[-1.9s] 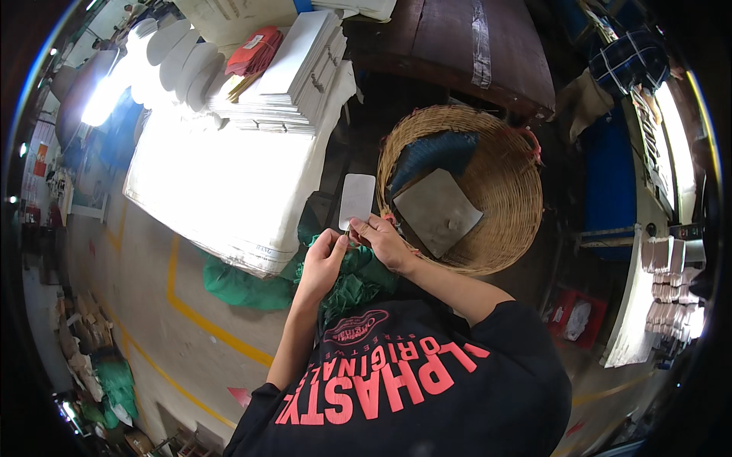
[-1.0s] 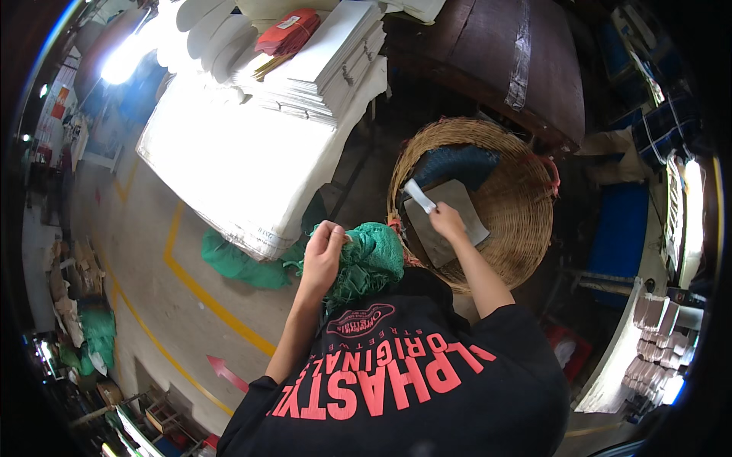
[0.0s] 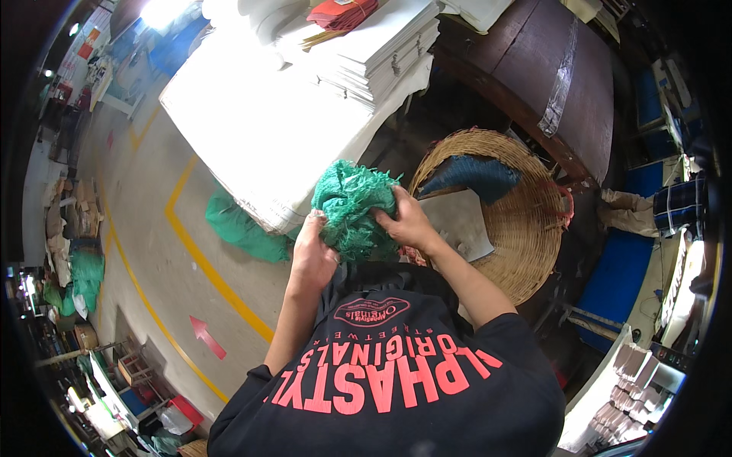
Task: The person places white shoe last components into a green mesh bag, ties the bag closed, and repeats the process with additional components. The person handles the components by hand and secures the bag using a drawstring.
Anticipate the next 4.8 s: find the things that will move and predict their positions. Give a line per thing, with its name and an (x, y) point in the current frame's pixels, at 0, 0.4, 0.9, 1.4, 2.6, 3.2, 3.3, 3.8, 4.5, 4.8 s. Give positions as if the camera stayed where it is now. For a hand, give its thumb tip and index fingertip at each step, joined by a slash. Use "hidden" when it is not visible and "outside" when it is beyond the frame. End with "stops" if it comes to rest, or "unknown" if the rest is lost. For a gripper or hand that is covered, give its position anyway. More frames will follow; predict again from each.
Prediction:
green woven mesh bag: (355, 209) (371, 219) (359, 223) (361, 223) (357, 213) (367, 204) (365, 205) (340, 213) (359, 235) (353, 262)
left hand: (320, 214)/(327, 211) (350, 238)/(334, 222) (309, 228)/(302, 221) (311, 239)/(311, 232) (303, 242)/(310, 240) (332, 231)/(320, 222) (345, 234)/(320, 223) (340, 250)/(334, 244) (329, 242)/(325, 238) (335, 241)/(330, 241)
right hand: (370, 213)/(379, 186) (399, 201)/(392, 188) (398, 209)/(390, 195) (404, 195)/(392, 186) (428, 180)/(421, 176) (436, 167)/(423, 164) (432, 168)/(419, 162) (370, 233)/(368, 183) (391, 244)/(367, 212) (387, 275)/(353, 257)

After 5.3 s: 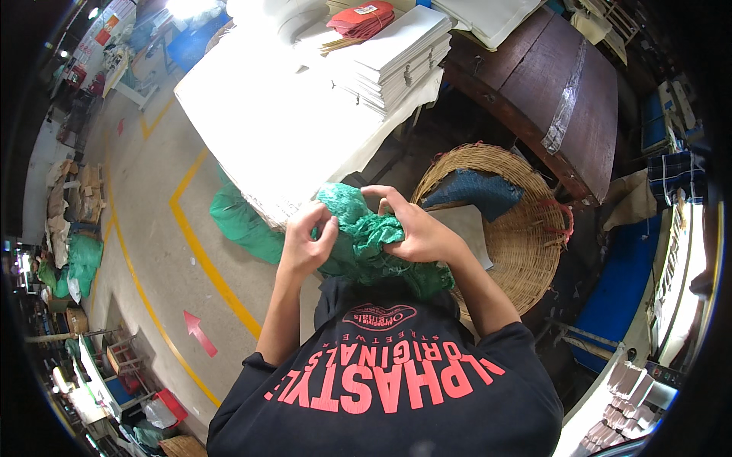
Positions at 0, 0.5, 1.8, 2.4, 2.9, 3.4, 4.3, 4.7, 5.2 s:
green woven mesh bag: (364, 238) (352, 259) (355, 235) (362, 245) (337, 229) (307, 215) (327, 220) (324, 206) (291, 233)
scrap of tie string: hidden hidden (439, 201) (499, 223) hidden hidden hidden hidden hidden
left hand: (333, 224)/(327, 229) (341, 221)/(326, 229) (312, 250)/(319, 220) (320, 243)/(305, 246) (296, 216)/(286, 221) (244, 223)/(253, 209) (255, 248)/(248, 243) (323, 244)/(313, 214) (229, 222)/(247, 198)
right hand: (385, 244)/(365, 195) (376, 271)/(347, 259) (471, 170)/(472, 183) (498, 225)/(495, 226) (439, 226)/(442, 219) (410, 168)/(406, 176) (415, 144)/(402, 142) (317, 237)/(309, 234) (338, 228)/(328, 213)

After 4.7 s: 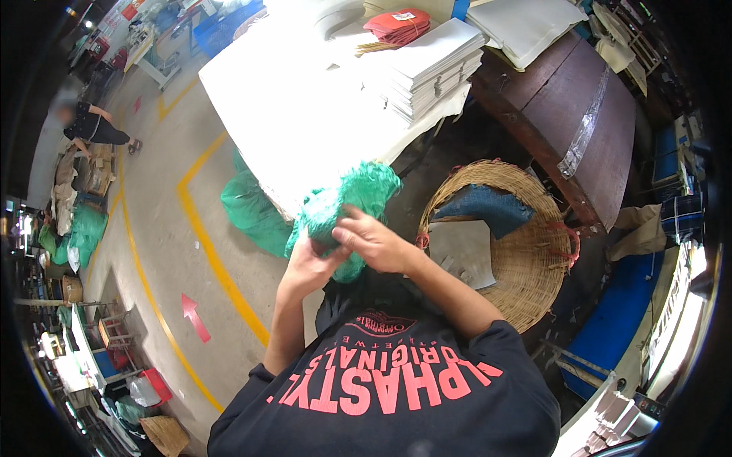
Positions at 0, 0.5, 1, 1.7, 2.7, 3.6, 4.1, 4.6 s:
green woven mesh bag: (347, 206) (309, 229) (301, 231) (267, 251) (210, 264) (225, 224) (231, 229) (230, 220)
left hand: (341, 243)/(334, 213) (248, 211)/(270, 189) (286, 247)/(287, 209) (208, 276)/(208, 267) (194, 336)/(193, 314) (200, 260)/(187, 254) (207, 248)/(192, 241) (207, 245)/(195, 241)
right hand: (337, 236)/(329, 232) (355, 229)/(346, 213) (332, 256)/(317, 237) (273, 271)/(281, 264) (227, 221)/(227, 190) (271, 90)/(263, 59) outside outside

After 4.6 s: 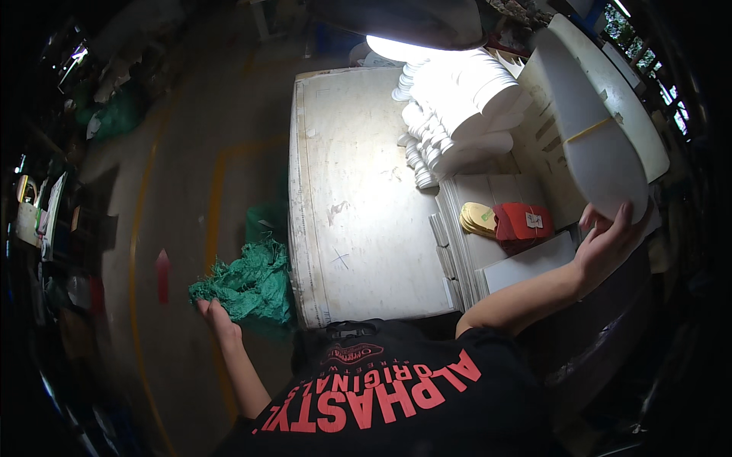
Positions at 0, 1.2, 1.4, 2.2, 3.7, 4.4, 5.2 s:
green woven mesh bag: (248, 286) (249, 298) (251, 301) (249, 296) (183, 316) (211, 308) (212, 304)
thin banded bundle of white insoles: (592, 128) (362, 240) stops
thick stack of white insoles: (494, 86) (484, 82) (493, 86) (514, 101) (253, 265) (287, 273) (277, 308)
left hand: (215, 298)/(204, 281) (224, 314)/(213, 296) (223, 313)/(214, 296) (217, 305)/(213, 289) (208, 313)/(176, 288) (252, 296)/(245, 269) (215, 373)/(199, 296)
right hand: (618, 191)/(624, 176) (484, 93)/(513, 89) (517, 105)/(541, 109) (555, 165)/(554, 152) (319, 229)/(312, 195) (316, 276)/(295, 248) (272, 279)/(268, 268)

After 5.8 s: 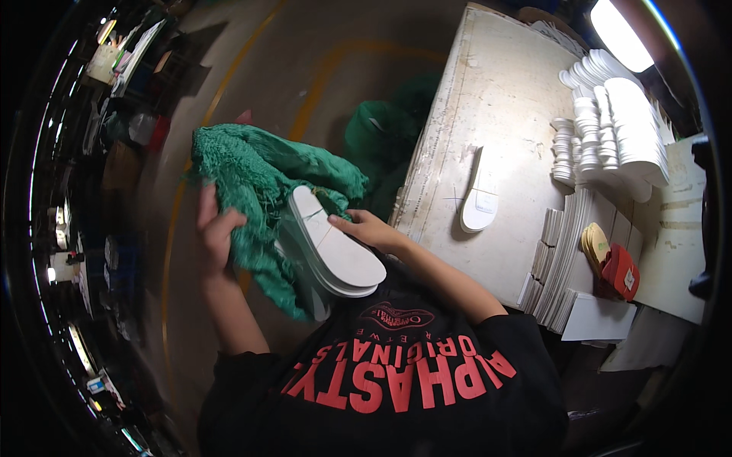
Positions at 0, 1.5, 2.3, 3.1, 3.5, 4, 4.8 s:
green woven mesh bag: (261, 194) (334, 202) (362, 172) (358, 186) (356, 178) (360, 187) (362, 169)
thick stack of white insoles: (326, 242) hidden (324, 189) (325, 192) (313, 195) (316, 169) hidden
thick stack of white insoles: hidden hidden hidden hidden hidden (634, 131) (647, 147)
left hand: (232, 220)/(226, 171) (315, 230)/(316, 249) (291, 185)/(296, 204) (273, 196)/(282, 167) (270, 189)/(277, 151) (257, 173)/(271, 129) (309, 182)/(325, 110)
right hand: (334, 217)/(338, 220) (327, 217)/(326, 209) (368, 177)/(379, 152) (372, 189)/(367, 185) (382, 171)/(372, 165) (405, 173)/(399, 164) (633, 149)/(670, 174)

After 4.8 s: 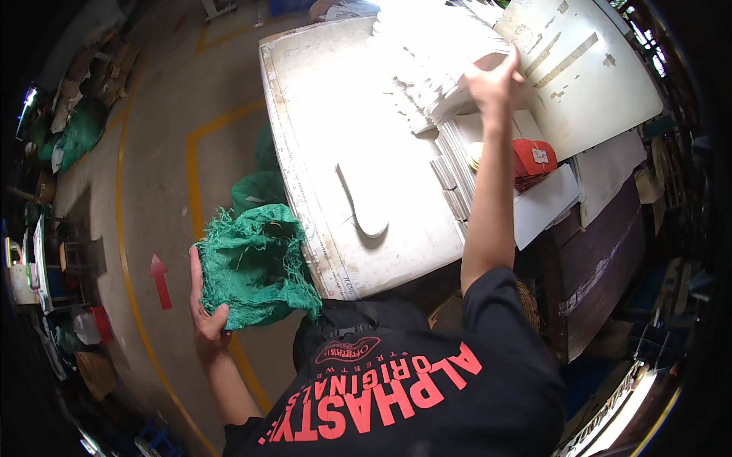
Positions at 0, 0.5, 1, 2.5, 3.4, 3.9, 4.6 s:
green woven mesh bag: (254, 268) (253, 274) (242, 272) (249, 275) (199, 348) (181, 351) (238, 296)
thick stack of white insoles: (471, 48) (469, 47) (531, 106) hidden hidden hidden hidden
thick stack of white insoles: hidden hidden (436, 52) (459, 63) (249, 302) (209, 356) hidden
left hand: (226, 310)/(198, 243) (228, 314)/(202, 258) (223, 306)/(197, 251) (237, 312)/(194, 266) (203, 374)/(140, 323) (190, 391)/(115, 322) (203, 348)/(164, 289)
right hand: (460, 61)/(510, 48) (497, 72)/(524, 74) (552, 167)/(524, 132) (499, 95)/(510, 89) (295, 288)/(281, 266) (274, 327)/(253, 309) (407, 106)/(440, 87)

